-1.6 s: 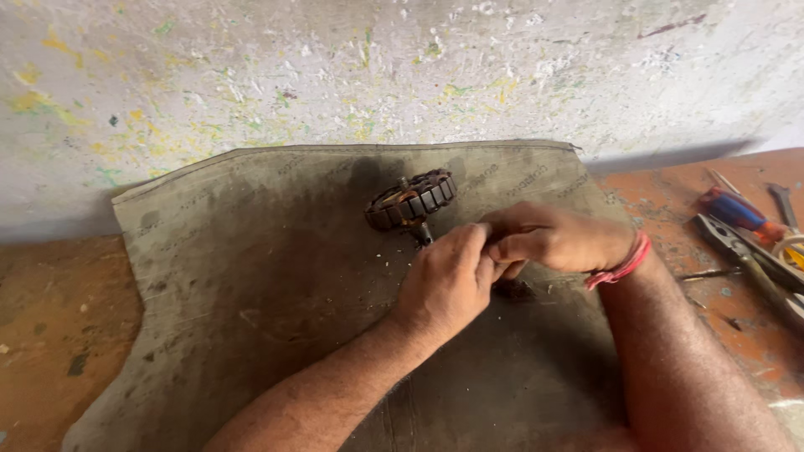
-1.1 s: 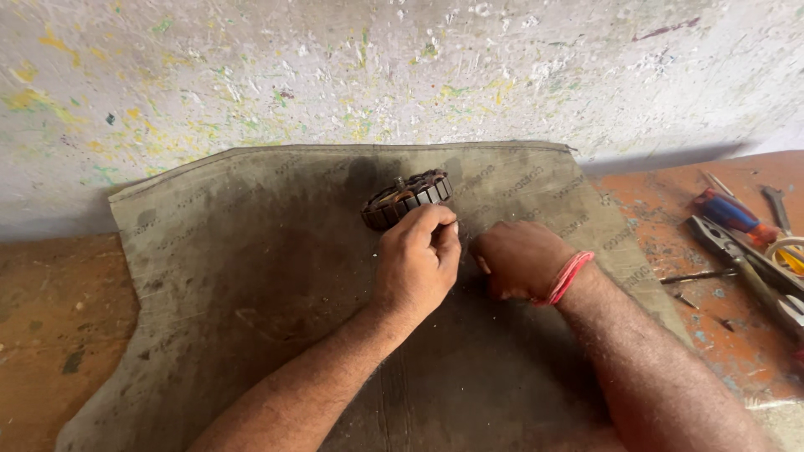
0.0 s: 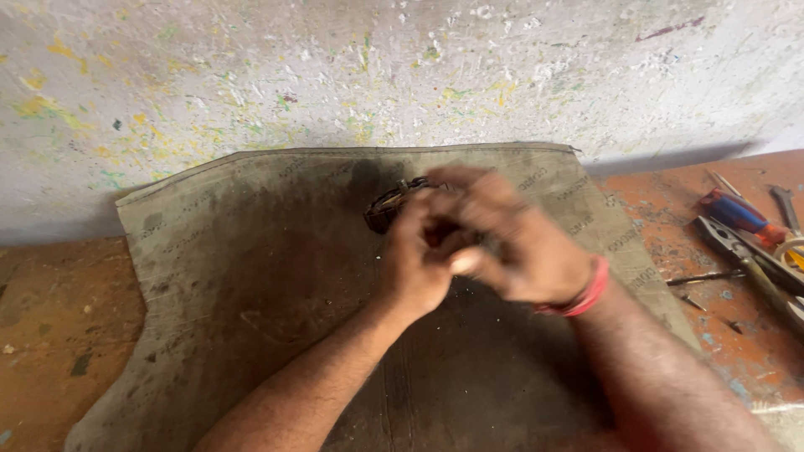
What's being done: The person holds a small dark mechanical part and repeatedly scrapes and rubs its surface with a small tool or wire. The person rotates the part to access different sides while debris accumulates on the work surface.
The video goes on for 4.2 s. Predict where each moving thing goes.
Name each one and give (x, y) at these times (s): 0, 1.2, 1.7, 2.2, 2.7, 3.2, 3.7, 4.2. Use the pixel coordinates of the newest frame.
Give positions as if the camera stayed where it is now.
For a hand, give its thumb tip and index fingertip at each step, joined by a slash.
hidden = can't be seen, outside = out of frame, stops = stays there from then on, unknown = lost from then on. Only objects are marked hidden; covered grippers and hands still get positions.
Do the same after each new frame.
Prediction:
tangled bundle of dark copper wire: (442, 234) (507, 218) (471, 225) (475, 219) (478, 212) (483, 205) (457, 223) (462, 212)
left hand: (467, 233)/(454, 209) (474, 242)/(449, 185) (465, 235)/(467, 206) (447, 226)/(424, 161) (461, 231)/(464, 203) (465, 227)/(447, 181) (465, 237)/(463, 205) (455, 225)/(453, 204)
right hand: (453, 262)/(434, 195) (481, 229)/(472, 219) (466, 250)/(466, 217) (419, 296)/(404, 211) (455, 227)/(448, 192) (495, 228)/(464, 199) (468, 242)/(462, 193) (445, 251)/(437, 193)

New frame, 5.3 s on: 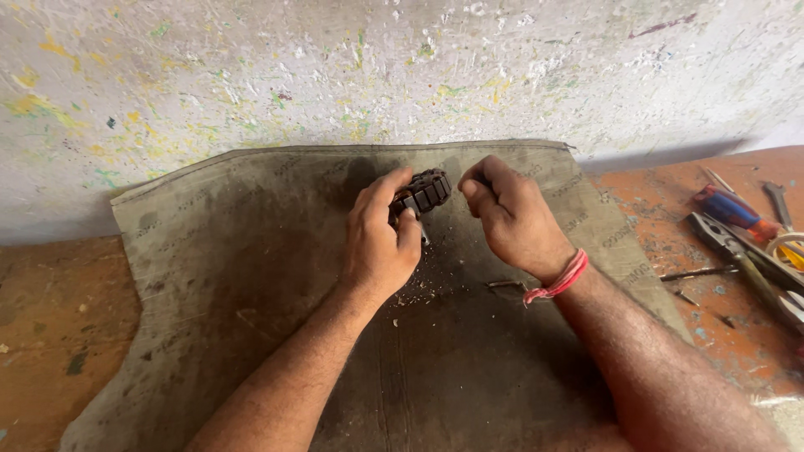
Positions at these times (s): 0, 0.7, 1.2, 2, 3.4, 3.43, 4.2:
tangled bundle of dark copper wire: hidden (493, 258) (472, 261) (437, 267) stops
left hand: (407, 210)/(405, 170) (407, 218)/(412, 182) (386, 210)/(400, 172) (413, 189)/(411, 181) (440, 223)/(430, 207) (439, 222)/(430, 207) (436, 242)/(434, 213)
right hand: (467, 184)/(469, 187) (475, 228)/(478, 241) (430, 229)/(430, 228) (437, 207)/(442, 213) (456, 208)/(459, 213) (455, 208)/(458, 213) (466, 235)/(464, 241)

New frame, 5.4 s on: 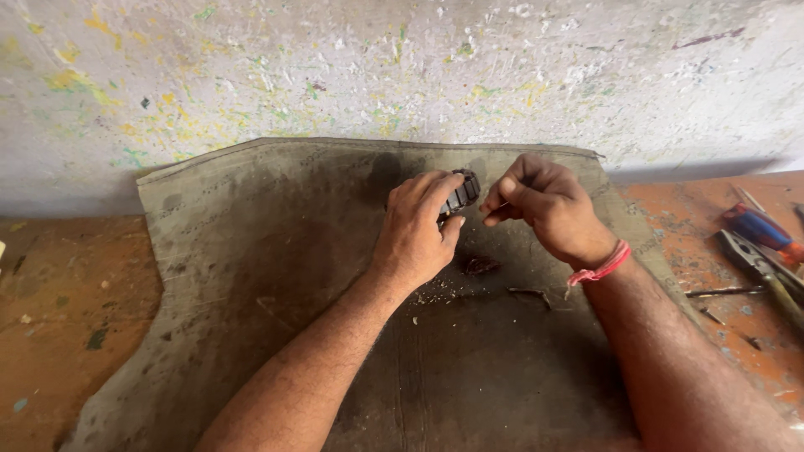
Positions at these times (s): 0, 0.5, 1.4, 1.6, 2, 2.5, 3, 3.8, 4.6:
left hand: (460, 222)/(458, 177) (457, 219)/(454, 178) (460, 218)/(455, 177) (457, 217)/(456, 176) (459, 212)/(450, 173) (458, 210)/(452, 179) (449, 215)/(446, 180) (443, 216)/(444, 184) (441, 219)/(444, 182)
right hand: (510, 178)/(505, 186) (501, 183)/(496, 195) (481, 202)/(491, 200) (468, 213)/(473, 213) (473, 200)/(484, 205) (470, 206)/(474, 212) (478, 210)/(474, 212) (469, 205)/(477, 210) (466, 222)/(471, 221)

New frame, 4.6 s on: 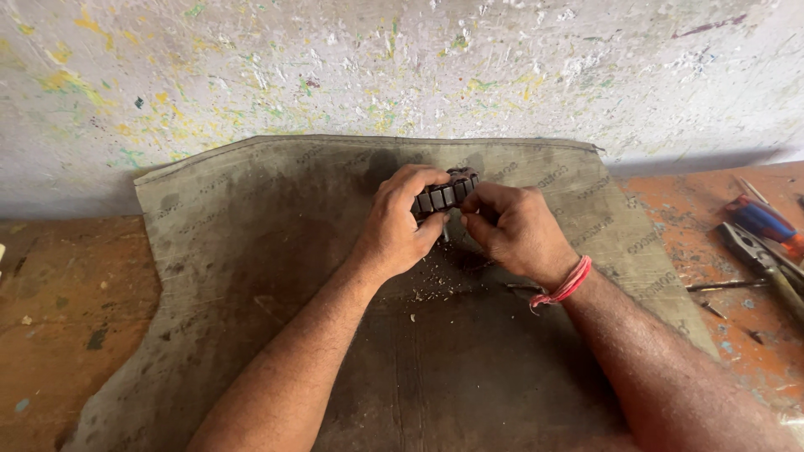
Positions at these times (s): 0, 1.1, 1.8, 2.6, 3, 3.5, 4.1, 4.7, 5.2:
dark round motor stator with shaft: (440, 195) (441, 195) (441, 193) (438, 197) (447, 190) (440, 203) (455, 189) (452, 178) (451, 191)
left hand: (441, 216)/(443, 179) (447, 215)/(451, 178) (419, 220)/(447, 169) (443, 213)/(446, 159) (435, 172)/(437, 170) (461, 203)/(469, 180) (450, 195)/(450, 191) (466, 212)/(483, 198) (434, 209)/(440, 197)
right hand: (465, 219)/(471, 218) (466, 201)/(479, 203) (448, 242)/(446, 238) (484, 191)/(480, 197) (473, 194)/(475, 196) (470, 187)/(464, 181) (490, 196)/(485, 199) (470, 217)/(470, 219) (479, 211)/(467, 212)

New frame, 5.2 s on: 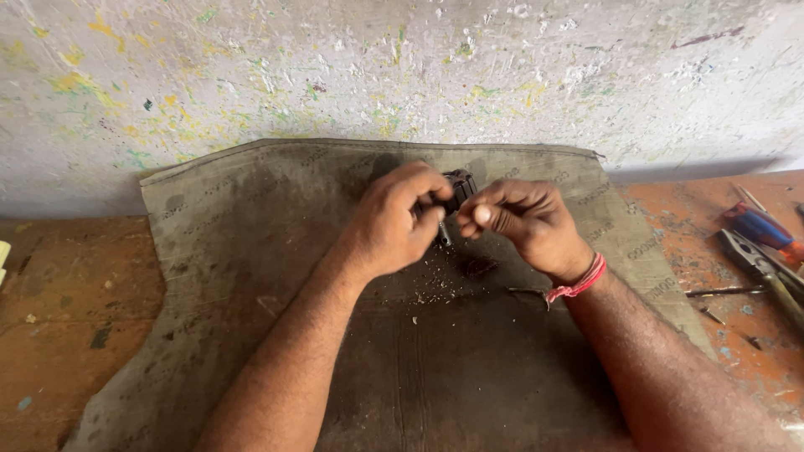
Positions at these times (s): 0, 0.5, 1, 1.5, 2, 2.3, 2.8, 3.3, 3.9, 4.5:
dark round motor stator with shaft: (452, 191) (448, 189) (429, 191) (454, 190) (448, 183) (451, 198) (456, 187) (454, 190) (449, 195) (442, 198)
left hand: (435, 210)/(441, 197) (440, 209)/(436, 209) (484, 235)/(482, 230) (448, 213)/(447, 205) (474, 204)/(472, 197) (442, 194)/(455, 184) (450, 230)/(455, 208) (432, 223)/(456, 207) (461, 174)/(461, 167) (422, 198)/(429, 177)
right hand: (480, 211)/(468, 212) (468, 226)/(457, 216) (461, 221)/(461, 215) (485, 216)/(469, 220) (460, 217)/(458, 191) (462, 188)/(464, 184) (480, 222)/(477, 221) (451, 269)/(456, 265) (459, 210)/(467, 190) (459, 176)/(461, 175)

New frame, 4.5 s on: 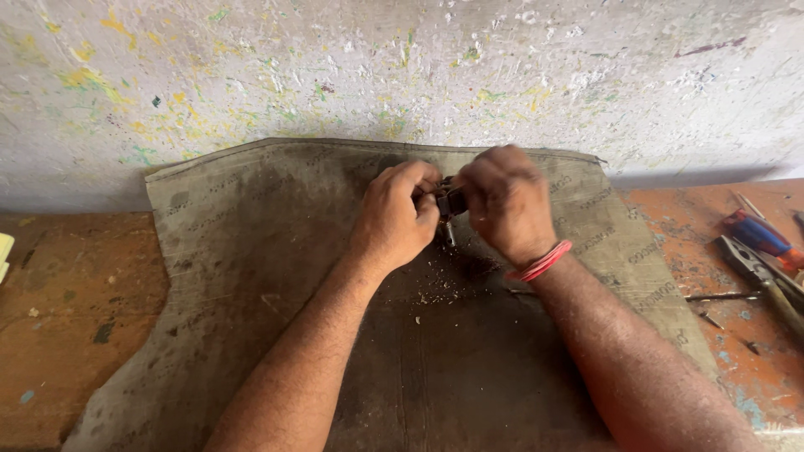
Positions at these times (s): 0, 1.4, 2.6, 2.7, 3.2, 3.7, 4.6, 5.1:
left hand: (427, 198)/(434, 177) (474, 180)/(476, 175) (441, 165)/(441, 161) (466, 178)/(467, 173) (444, 208)/(452, 193) (443, 171)/(448, 165) (436, 170)/(438, 166) (444, 194)/(459, 178)
right hand: (464, 177)/(467, 176) (467, 210)/(471, 186) (463, 214)/(471, 188) (459, 215)/(468, 186) (475, 238)/(477, 241) (469, 214)/(475, 189) (475, 208)/(477, 193) (479, 179)/(478, 184)

